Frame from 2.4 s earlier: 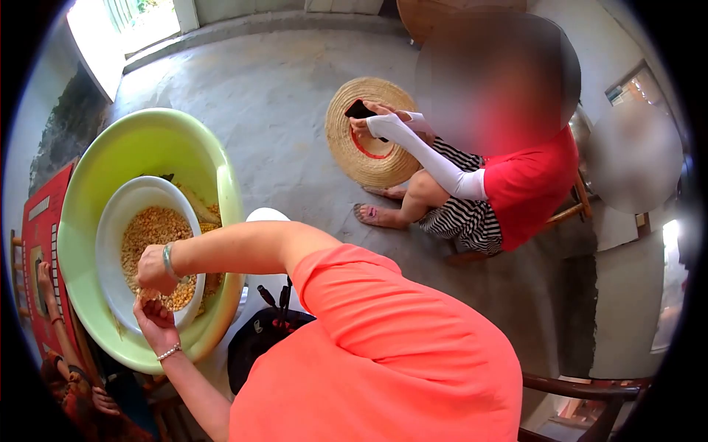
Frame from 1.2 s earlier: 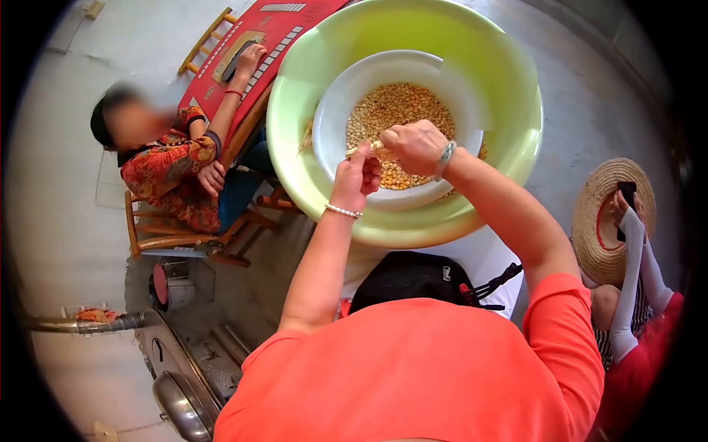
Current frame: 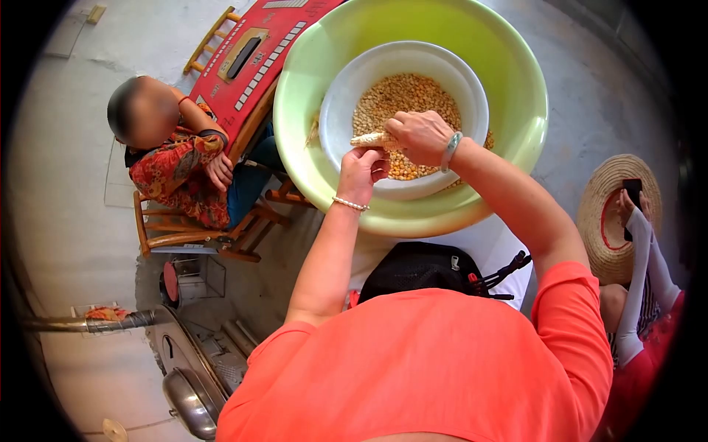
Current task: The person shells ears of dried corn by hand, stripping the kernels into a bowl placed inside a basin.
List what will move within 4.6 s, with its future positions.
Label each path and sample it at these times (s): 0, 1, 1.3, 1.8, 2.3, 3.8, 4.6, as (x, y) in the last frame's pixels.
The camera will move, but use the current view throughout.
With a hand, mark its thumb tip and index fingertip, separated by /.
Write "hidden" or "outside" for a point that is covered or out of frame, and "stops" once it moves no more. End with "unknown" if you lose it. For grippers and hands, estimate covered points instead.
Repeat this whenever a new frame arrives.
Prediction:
right hand: (405, 138)/(399, 131) (402, 155)/(396, 137) (403, 151)/(391, 133) (408, 154)/(405, 144) (411, 158)/(399, 142) (407, 159)/(406, 146) (396, 148)/(396, 146)

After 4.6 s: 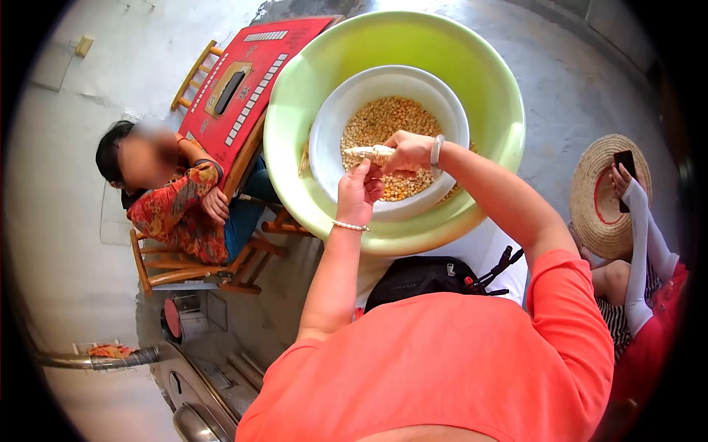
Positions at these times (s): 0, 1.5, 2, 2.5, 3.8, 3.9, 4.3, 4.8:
right hand: (385, 172)/(384, 170) (376, 143)/(382, 162) (377, 143)/(381, 163) (376, 144)/(382, 163) (382, 153)/(394, 164) stops

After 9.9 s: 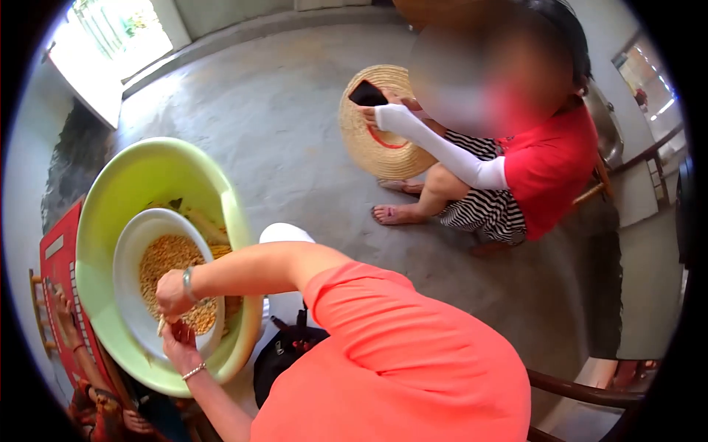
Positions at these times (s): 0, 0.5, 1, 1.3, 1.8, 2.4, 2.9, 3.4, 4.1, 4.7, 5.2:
right hand: (164, 312)/(176, 307) (162, 314)/(173, 308) (164, 315)/(174, 308) (163, 315)/(175, 308) (167, 317)/(175, 311) (176, 320)/(161, 309) (179, 319)/(164, 312) (176, 320)/(169, 310) (183, 318)/(176, 307) (183, 322)/(181, 308) (186, 311)/(177, 306)

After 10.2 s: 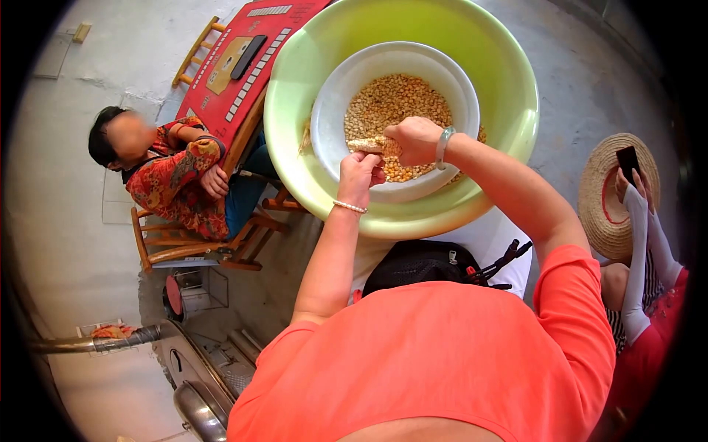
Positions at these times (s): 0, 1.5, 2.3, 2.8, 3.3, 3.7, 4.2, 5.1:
left hand: (379, 151)/(380, 156) (376, 150)/(377, 158) (376, 149)/(377, 154) (369, 151)/(373, 151) (367, 151)/(369, 148) (367, 154)/(368, 143) (372, 146)/(379, 166) (369, 152)/(379, 168)
right hand: (408, 154)/(401, 143) (400, 154)/(393, 141) (400, 150)/(394, 140) (388, 154)/(384, 137) (387, 160)/(384, 139) (386, 164)/(381, 142) (395, 149)/(393, 140) (397, 154)/(394, 141)

